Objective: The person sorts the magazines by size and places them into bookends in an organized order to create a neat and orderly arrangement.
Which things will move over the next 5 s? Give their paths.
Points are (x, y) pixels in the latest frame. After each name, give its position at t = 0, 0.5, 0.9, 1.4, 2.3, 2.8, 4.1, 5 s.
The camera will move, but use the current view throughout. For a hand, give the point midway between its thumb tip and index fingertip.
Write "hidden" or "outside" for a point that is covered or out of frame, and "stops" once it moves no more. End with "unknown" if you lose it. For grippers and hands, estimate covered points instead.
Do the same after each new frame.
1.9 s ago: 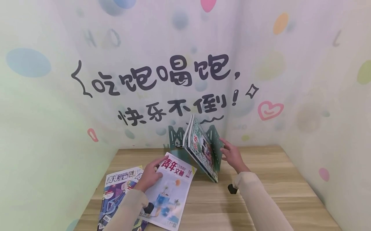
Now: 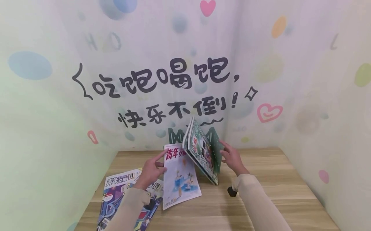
white magazine with red title: (180, 176) (181, 169) (181, 165) (180, 162) (181, 158) (183, 156) (183, 153) (183, 153)
left hand: (167, 158) (167, 155) (168, 154) (168, 153) (169, 151) (172, 150) stops

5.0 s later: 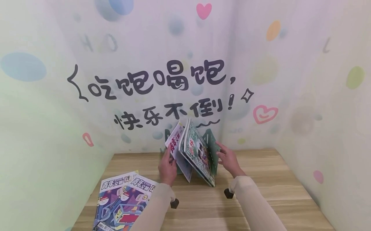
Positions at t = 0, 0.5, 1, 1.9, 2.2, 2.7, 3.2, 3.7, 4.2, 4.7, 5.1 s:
purple illustrated magazine: (131, 208) (131, 208) (131, 208) (131, 208) (131, 208) (131, 208) (131, 208) (131, 208) (131, 208) (131, 208) (146, 207)
left hand: (171, 152) (172, 153) (171, 155) (166, 161) (164, 164) (160, 166) (158, 168) (153, 171) (147, 175) (143, 180) (142, 182)

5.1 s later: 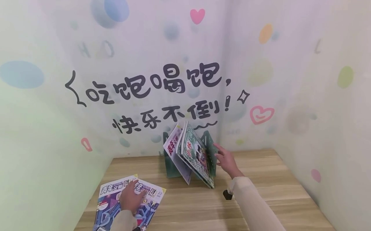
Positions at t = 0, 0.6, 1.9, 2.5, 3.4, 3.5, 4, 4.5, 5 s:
left hand: (141, 185) (139, 188) (139, 191) (139, 191) (139, 190) (139, 190) (138, 191) stops

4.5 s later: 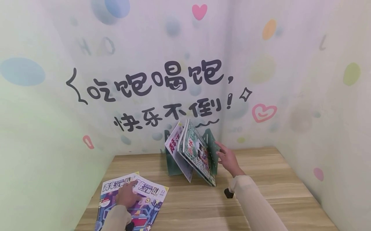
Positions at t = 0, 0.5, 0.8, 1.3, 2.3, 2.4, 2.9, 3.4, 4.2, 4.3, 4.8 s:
purple illustrated magazine: (142, 209) (143, 210) (144, 210) (147, 209) (153, 206) (154, 205) (156, 202) (158, 199) (160, 195) (160, 195) (161, 190)
left hand: (138, 189) (138, 189) (139, 190) (143, 187) (150, 182) (151, 181) (153, 178) (154, 174) (152, 170) (151, 170) (149, 167)

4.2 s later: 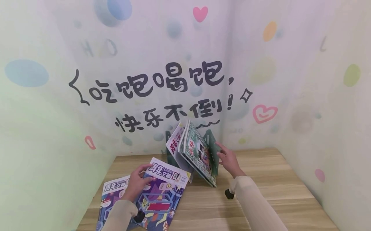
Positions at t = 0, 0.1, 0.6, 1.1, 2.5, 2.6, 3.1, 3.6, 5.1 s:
purple illustrated magazine: (161, 196) (161, 195) (162, 191) (162, 186) (166, 176) (167, 175) (170, 173) (173, 172) (176, 170)
left hand: (153, 170) (152, 170) (150, 167) (148, 166) (150, 160) (151, 159) (154, 158) (154, 158) (161, 159)

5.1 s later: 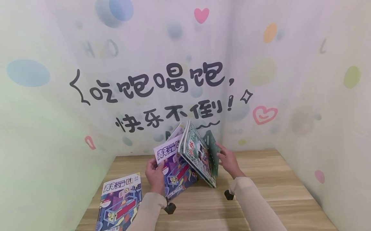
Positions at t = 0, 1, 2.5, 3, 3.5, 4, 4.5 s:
purple illustrated magazine: (176, 170) (177, 173) (175, 162) (175, 161) (176, 158) (177, 156) (178, 156)
left hand: (161, 160) (161, 161) (162, 158) (163, 157) (165, 154) (167, 152) (169, 152)

